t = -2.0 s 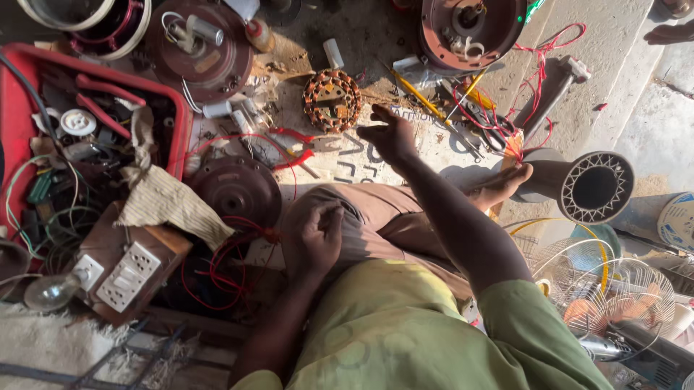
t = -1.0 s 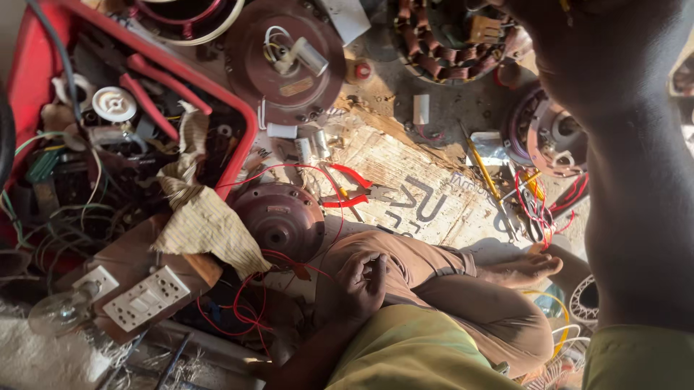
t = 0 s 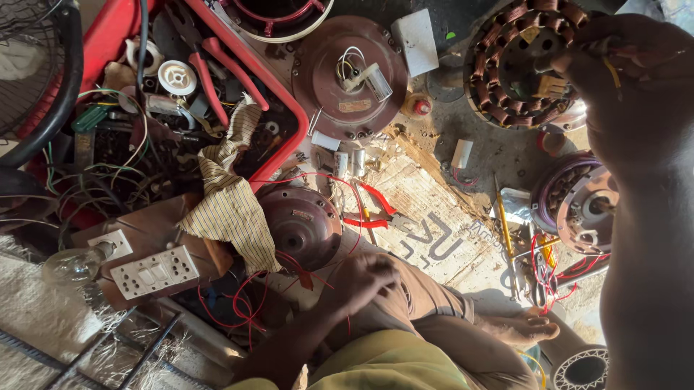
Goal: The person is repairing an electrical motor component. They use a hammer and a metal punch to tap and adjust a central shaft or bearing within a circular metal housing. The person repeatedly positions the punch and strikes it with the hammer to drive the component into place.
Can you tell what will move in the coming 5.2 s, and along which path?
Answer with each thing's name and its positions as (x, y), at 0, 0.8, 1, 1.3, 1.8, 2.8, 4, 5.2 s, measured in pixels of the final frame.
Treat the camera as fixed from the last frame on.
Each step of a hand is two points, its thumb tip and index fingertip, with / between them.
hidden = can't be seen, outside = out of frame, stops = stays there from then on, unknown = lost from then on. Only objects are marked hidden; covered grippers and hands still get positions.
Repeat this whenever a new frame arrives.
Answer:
copper-wound fan stator: (526, 65) (510, 30) (510, 30) (510, 30) (510, 30) hidden hidden hidden
round silver motor housing: hidden outside outside outside outside (461, 257) (454, 256) (454, 256)
striped beige rag: (228, 208) (228, 208) (228, 208) (228, 208) (228, 208) (257, 269) (254, 372) (254, 372)
left hand: (392, 256)/(393, 254) outside outside outside outside (232, 251)/(214, 240) (305, 186)/(299, 188) (205, 173)/(204, 176)
right hand: (565, 67)/(583, 40) (510, 302)/(510, 298) (503, 301)/(504, 297) (496, 298)/(496, 296) (499, 299)/(498, 296) (474, 281)/(469, 271) (485, 309)/(482, 302) (488, 316)/(486, 309)

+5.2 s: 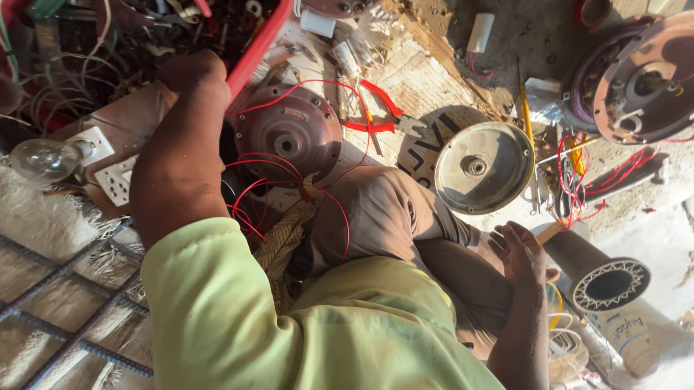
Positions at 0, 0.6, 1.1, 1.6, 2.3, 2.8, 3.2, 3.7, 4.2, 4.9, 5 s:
round silver motor housing: (484, 168) (484, 168) (484, 168) (484, 168) (484, 168) (484, 168) (484, 168) (484, 168) (484, 168) (493, 180) (496, 179)
short steel punch: hidden hidden hidden hidden hidden (367, 76) (492, 229) (493, 226) (530, 210) (521, 188) (517, 186)
long dark stepped steel shaft: hidden (155, 26) (125, 17) hidden hidden hidden hidden hidden hidden hidden hidden
left hand: (205, 56)/(205, 61) (138, 18)/(124, 17) (149, 25)/outside (201, 21)/(175, 4) (333, 64)/(322, 61) (342, 88)/(341, 76) (475, 216)/(470, 226) (485, 213)/(483, 225) (455, 180)/(451, 168) (450, 180)/(448, 169) (457, 182)/(456, 170)
right hand: (508, 233)/(506, 227) (501, 228)/(498, 223) (501, 228)/(499, 222) (501, 229)/(498, 223) (501, 235)/(498, 229) (500, 238)/(499, 230) (522, 238)/(521, 225) (520, 236)/(514, 234) (548, 223)/(547, 226) (522, 190)/(532, 192) (521, 189)/(532, 190)

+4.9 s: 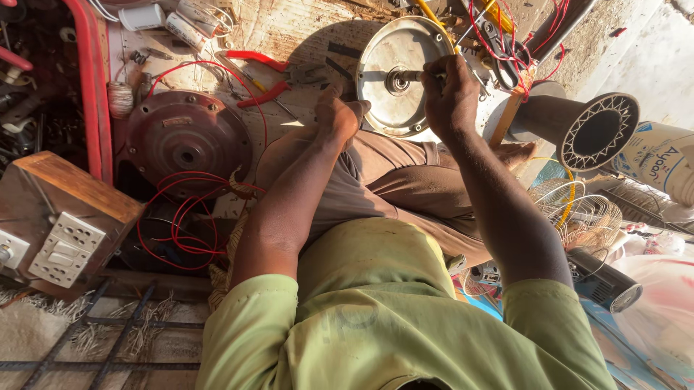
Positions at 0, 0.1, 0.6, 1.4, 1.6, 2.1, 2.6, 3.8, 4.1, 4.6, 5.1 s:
round silver motor housing: (404, 77) (403, 77) (401, 74) (405, 67) (397, 90) (396, 91) (386, 90) (356, 56) stops
wooden switchboard with bulb: (63, 230) (63, 230) (63, 230) (63, 230) (63, 230) (63, 230) (63, 230) (63, 230) (55, 321) (74, 304) (90, 302)
short steel punch: (421, 76) (416, 76) (417, 79) (415, 71) (403, 96) (407, 98) (401, 97) (356, 94) (317, 103) (359, 102) (443, 89)
left hand: (363, 105)/(356, 94) (366, 104)/(360, 91) (367, 105)/(359, 92) (363, 112)/(352, 102) (355, 118)/(346, 111) (364, 99)/(359, 90) (359, 101)/(353, 92) (230, 124)/(237, 115) (120, 280)/(139, 267) (119, 280)/(131, 257) (155, 278)/(156, 259)
right hand: (424, 76)/(434, 73) (423, 76)/(433, 71) (425, 79)/(434, 74) (413, 83)/(416, 82) (403, 91)/(405, 88) (409, 104)/(409, 98) (402, 97)/(403, 92) (369, 91)/(365, 87) (330, 105)/(323, 96) (378, 105)/(373, 94) (462, 96)/(459, 82)

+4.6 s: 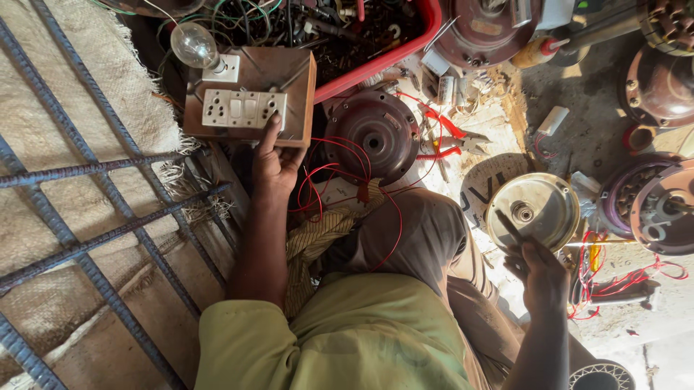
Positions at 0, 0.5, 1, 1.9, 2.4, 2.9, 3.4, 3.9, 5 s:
wooden switchboard with bulb: (249, 97) (261, 112) (244, 94) stops
short steel punch: (513, 231) (548, 281) (552, 283) (572, 334) (573, 345) (573, 330) (579, 331) (568, 300) (491, 205)
left hand: (272, 121)/(279, 117) (284, 149)/(286, 138) (368, 44)/(358, 44) outside outside outside outside outside (434, 140)/(437, 136)
right hand: (528, 247)/(524, 237) (560, 298)/(559, 289) (558, 298)/(560, 288) (588, 341)/(576, 336) (587, 356)/(581, 346) (587, 341)/(584, 333) (588, 346)/(587, 333) (564, 313)/(569, 304) (518, 195)/(511, 189)

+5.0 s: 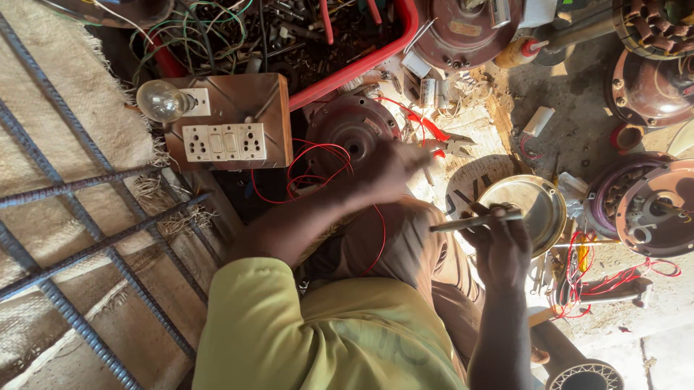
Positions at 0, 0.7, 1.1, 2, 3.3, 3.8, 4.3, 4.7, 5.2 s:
round silver motor housing: (520, 214) (520, 214) (520, 214) (514, 244) (547, 297) (510, 257) (516, 266) (508, 273) (514, 274)
short steel punch: (475, 221) (460, 192) (439, 186) stops
long dark stepped steel shaft: hidden hidden (299, 6) (397, 65) (454, 309) (530, 294) (527, 282) (499, 289) (500, 285)
left hand: (417, 161)/(420, 156) (306, 22)/(310, 39) (309, 13)/(313, 27) (409, 87)/(410, 99) (474, 316)/(457, 322) (471, 244)/(464, 223) (471, 258)/(476, 245) (466, 259)/(483, 244) (470, 259)/(493, 248)
right hand: (501, 215)/(494, 208) (486, 192)/(478, 192) (467, 184)/(458, 185) (477, 241)/(467, 236) (498, 323)/(501, 299) (547, 307)/(552, 308) (539, 287)/(544, 291) (506, 292)/(509, 286) (506, 284)/(503, 281)

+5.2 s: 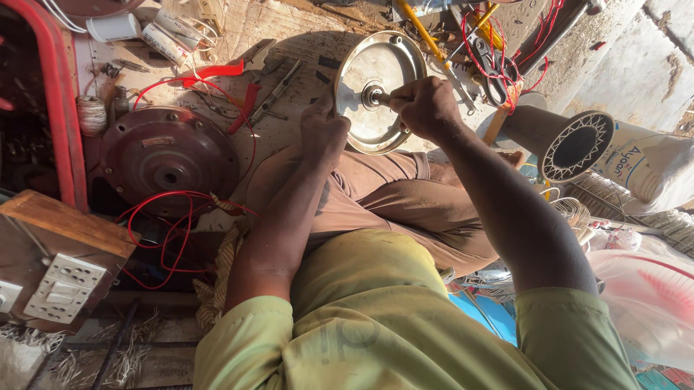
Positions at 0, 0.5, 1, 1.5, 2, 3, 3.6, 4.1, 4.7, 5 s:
round silver motor housing: (380, 93) (382, 88) (381, 92) (382, 90) (374, 85) (388, 95) (353, 36) (414, 26) stops
long dark stepped steel shaft: (399, 102) (389, 94) (392, 99) (388, 97) (370, 90) (371, 88) (291, 33) stops
metal-handled hammer: (564, 30) (564, 30) (564, 30) (564, 30) (564, 30) (564, 30) (564, 30) (568, 39) (597, 24) (572, 8)
left hand: (346, 123)/(350, 87) (340, 122)/(342, 82) (342, 121)/(345, 87) (340, 120)/(346, 88) (329, 121)/(332, 95) (343, 127)/(348, 102) (312, 82)/(305, 50) (335, 93)/(328, 72) (352, 90)/(346, 77) (348, 90)/(340, 75)
right hand: (394, 102)/(391, 102) (386, 94)/(388, 99) (384, 97)/(388, 100) (392, 95)/(388, 101) (379, 92)/(383, 94) (386, 93)/(396, 95) (559, 52)/(549, 52) (508, 83)/(520, 86) (576, 45)/(577, 44) (544, 47)/(548, 38)

